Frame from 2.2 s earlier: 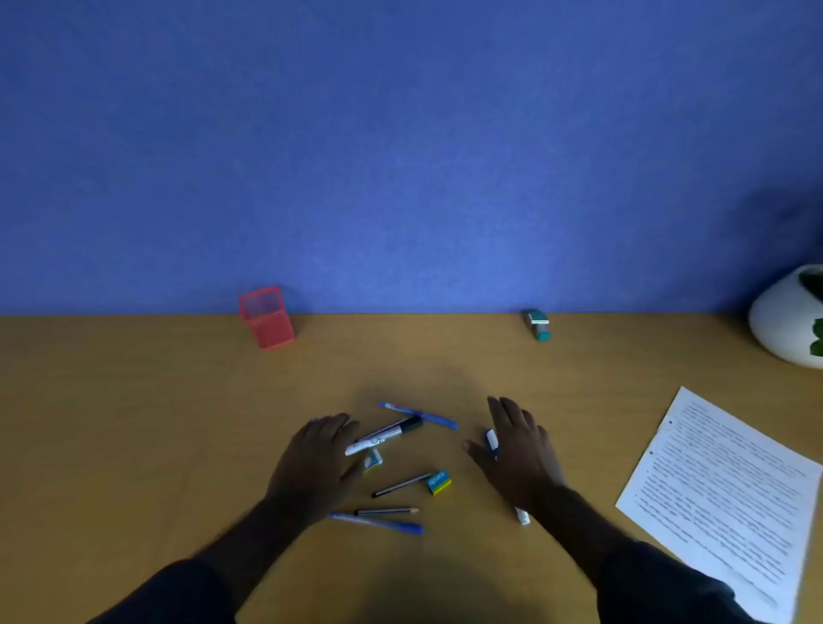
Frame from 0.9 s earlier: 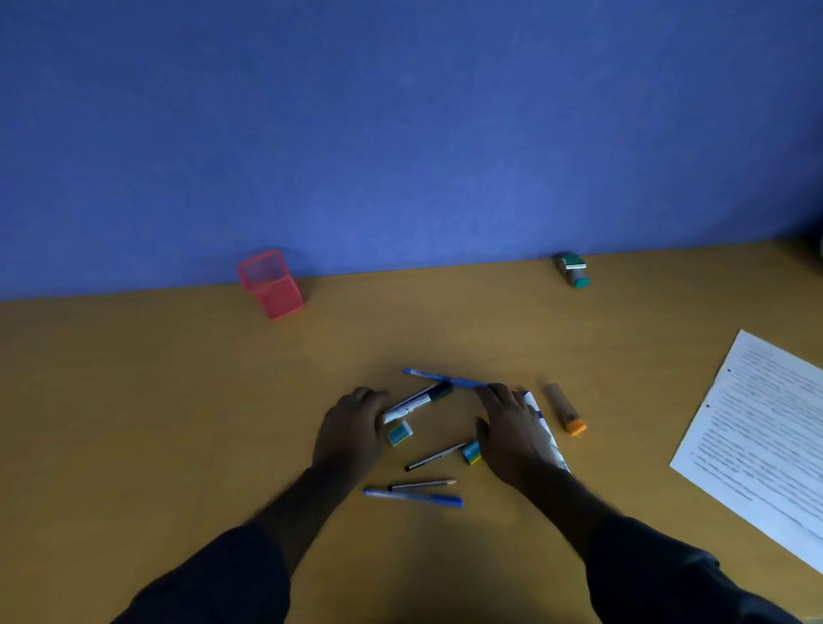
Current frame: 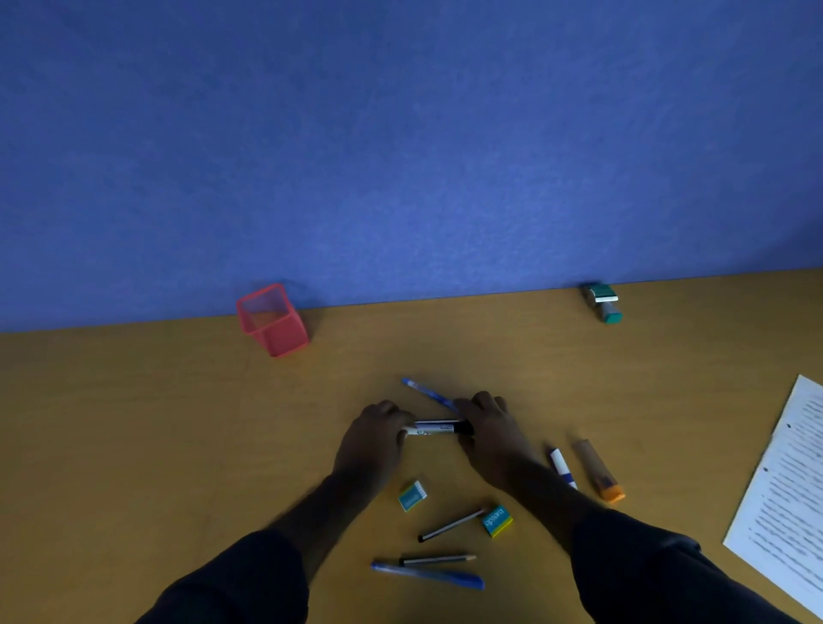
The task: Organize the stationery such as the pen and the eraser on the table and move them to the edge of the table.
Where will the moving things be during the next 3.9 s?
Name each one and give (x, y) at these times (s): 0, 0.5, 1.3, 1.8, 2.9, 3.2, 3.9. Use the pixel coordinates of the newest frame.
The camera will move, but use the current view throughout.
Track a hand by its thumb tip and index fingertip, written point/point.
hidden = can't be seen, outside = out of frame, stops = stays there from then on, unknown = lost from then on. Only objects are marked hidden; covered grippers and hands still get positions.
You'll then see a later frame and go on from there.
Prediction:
blue ballpoint pen: (432, 395) (414, 355) (391, 304) stops
white marker with black cap: (436, 428) (415, 367) (392, 314) stops
white eraser in teal sleeve: (411, 495) (411, 495) (411, 495) (411, 495) (412, 496) (411, 480) (410, 392)
teal and yellow eraser: (496, 520) (496, 520) (496, 520) (496, 520) (470, 511) (446, 495) (431, 406)
short dark pencil: (453, 525) (453, 525) (453, 525) (453, 525) (428, 507) (420, 490) (405, 403)
left hand: (401, 431)/(416, 417) (380, 374)/(392, 358) (362, 325)/(358, 304) (387, 403)/(383, 378) (415, 538)/(404, 475) (407, 499)/(414, 462) (383, 411)/(382, 381)
right hand: (459, 428)/(450, 398) (434, 362)/(425, 344) (426, 310)/(421, 299) (469, 380)/(466, 362) (463, 522)/(441, 492) (440, 503)/(420, 456) (424, 409)/(416, 380)

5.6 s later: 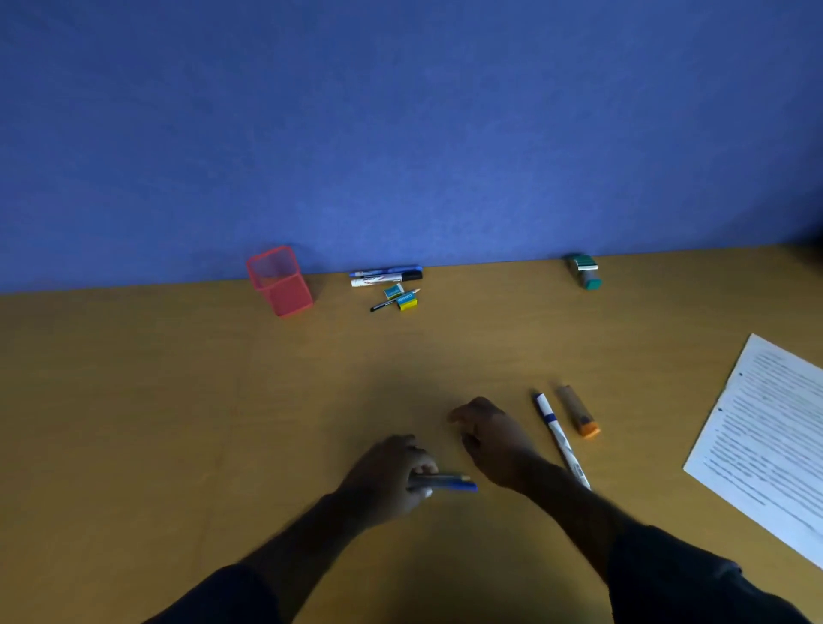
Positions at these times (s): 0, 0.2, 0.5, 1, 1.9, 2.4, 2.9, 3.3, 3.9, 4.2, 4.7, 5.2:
short dark pencil: hidden (445, 443) (438, 420) (414, 364) (390, 301) (389, 301) (389, 301) (389, 301) (389, 301) (389, 301) hidden hidden
blue ballpoint pen: hidden (444, 448) (438, 425) (414, 367) (391, 304) stops
white marker with blue band: (562, 439) (562, 439) (562, 439) (562, 439) (562, 439) (562, 439) (542, 421) (482, 411) (429, 348) (433, 330) (429, 307) (425, 305)
clear tube with orange cap: (579, 410) (579, 410) (579, 410) (579, 410) hidden hidden hidden hidden (449, 333) (447, 302) (444, 290) (443, 293)
right hand: (467, 433)/(450, 415) (463, 444)/(447, 423) (458, 415)/(442, 409) (434, 357)/(422, 355) (431, 309)/(431, 286) (550, 370)/(555, 352) (556, 424)/(554, 412) (489, 412)/(483, 401) (443, 335)/(441, 319) (449, 305)/(454, 295) (450, 298)/(454, 267) (447, 331)/(458, 288)

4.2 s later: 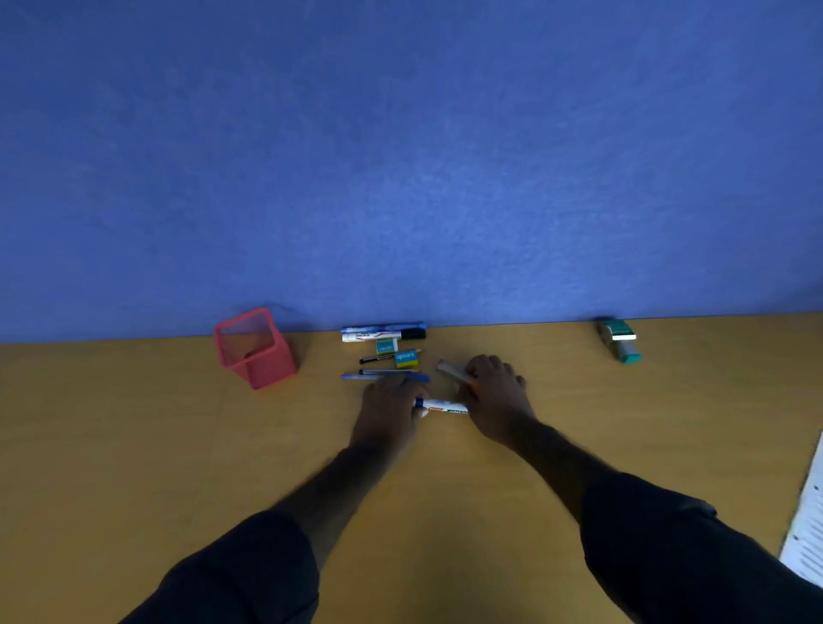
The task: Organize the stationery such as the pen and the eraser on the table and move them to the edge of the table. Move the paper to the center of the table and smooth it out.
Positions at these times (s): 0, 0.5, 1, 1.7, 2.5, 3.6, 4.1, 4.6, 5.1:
white marker with blue band: (440, 405) (436, 376) (432, 379) (426, 383) stops
printed sheet of paper: (809, 528) (809, 528) (809, 528) (809, 528) (809, 528) (763, 522) (756, 520) (763, 522) (778, 510)
left hand: (423, 410)/(424, 399) (410, 387)/(401, 371) (413, 402)/(407, 367) (422, 512)/(403, 455) (437, 594)/(415, 509) outside/(762, 564) outside/(784, 585) outside/(794, 577) outside/(780, 553)
right hand: (461, 384)/(468, 370) (462, 373)/(468, 334) (459, 418)/(473, 364) (484, 512)/(504, 449) (547, 593)/(591, 529) (795, 614)/(810, 558) outside outside outside

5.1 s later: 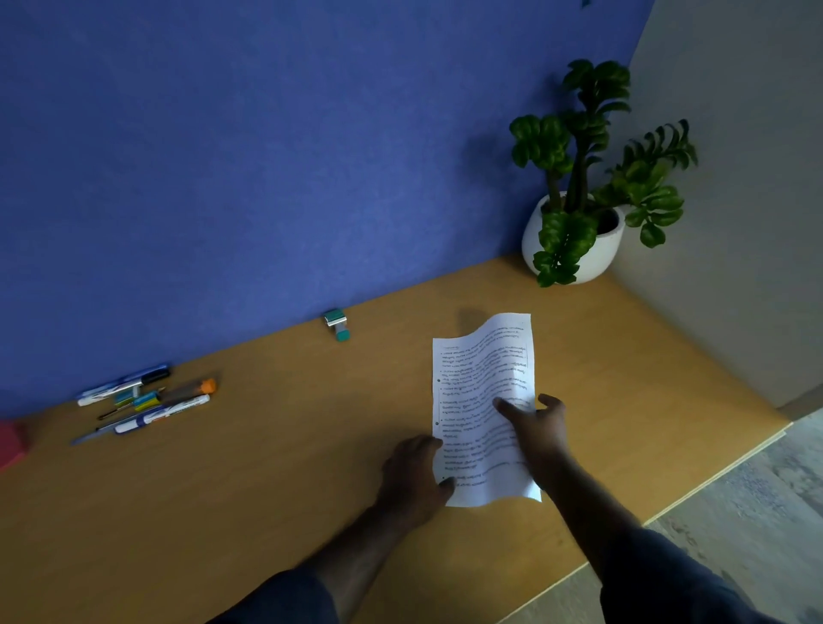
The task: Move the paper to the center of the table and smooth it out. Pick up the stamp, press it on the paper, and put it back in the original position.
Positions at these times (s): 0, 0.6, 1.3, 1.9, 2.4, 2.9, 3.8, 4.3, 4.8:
printed sheet of paper: (485, 409) (433, 396) (262, 428) (223, 548) (235, 539) stops
left hand: (454, 474)/(438, 435) (391, 405)/(372, 392) (190, 435)/(192, 447) (141, 557)/(129, 522) (156, 557)/(156, 527) (114, 555)/(107, 531) (126, 500)/(115, 468) (124, 499)/(113, 467) (119, 501)/(111, 468)
right hand: (496, 403)/(536, 395) (425, 378)/(431, 367) (324, 394)/(328, 393) (283, 511)/(289, 496) (288, 511)/(303, 477) (311, 474)/(330, 456) (321, 356)/(340, 340) (335, 336)/(346, 327) (336, 337)/(351, 336)

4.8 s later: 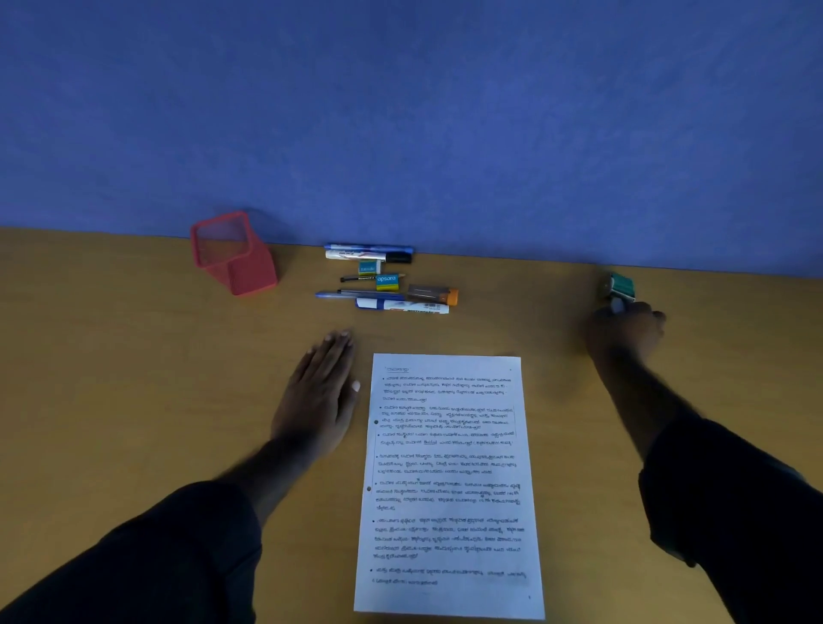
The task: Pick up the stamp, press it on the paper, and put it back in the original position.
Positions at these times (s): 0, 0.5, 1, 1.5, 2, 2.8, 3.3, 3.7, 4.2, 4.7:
teal and grey stamp: (620, 292) (578, 361) (556, 466) (543, 578) (527, 610) (515, 582) (607, 460) (600, 381) (595, 290) (594, 288)
right hand: (617, 307)/(628, 310) (581, 371)/(596, 361) (566, 480)/(565, 469) (548, 572)/(560, 581) (524, 600)/(540, 615) (517, 571)/(528, 579) (623, 479)/(614, 473) (596, 405)/(609, 400) (594, 314)/(611, 305) (588, 313)/(604, 304)

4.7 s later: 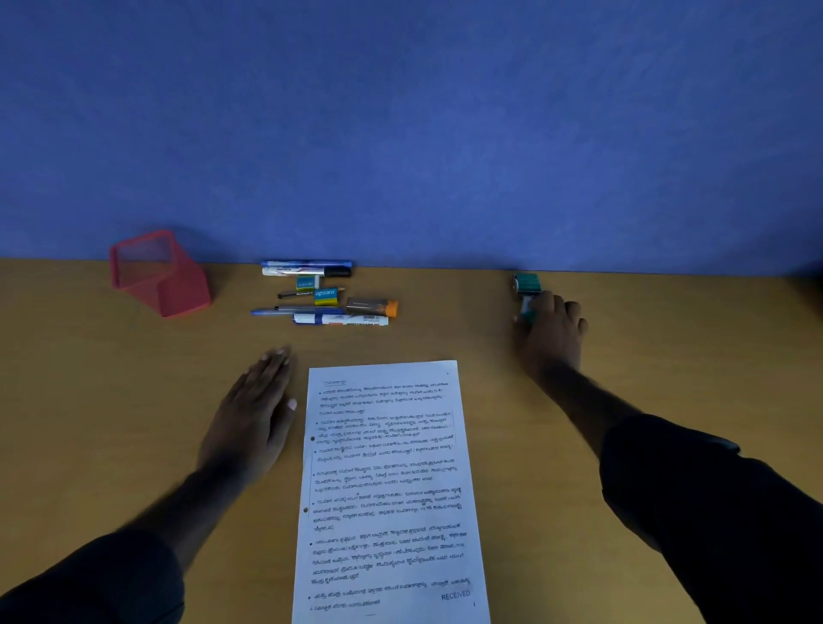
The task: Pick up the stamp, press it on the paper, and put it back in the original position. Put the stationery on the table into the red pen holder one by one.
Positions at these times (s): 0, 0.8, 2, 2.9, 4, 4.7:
teal and yellow eraser: (327, 296) (327, 296) (327, 296) (327, 296) (327, 296) (309, 278)
clear tube with orange cap: (373, 306) (373, 306) (363, 311) (149, 251) (162, 269) (162, 269)
left hand: (288, 400)/(286, 359) (291, 404)/(287, 364) (181, 377)/(174, 341) stops
right hand: (523, 317)/(537, 307) (402, 377)/(416, 362) (363, 317)/(366, 306) (133, 256)/(135, 240) (310, 266)/(304, 258) (307, 286)/(306, 267)

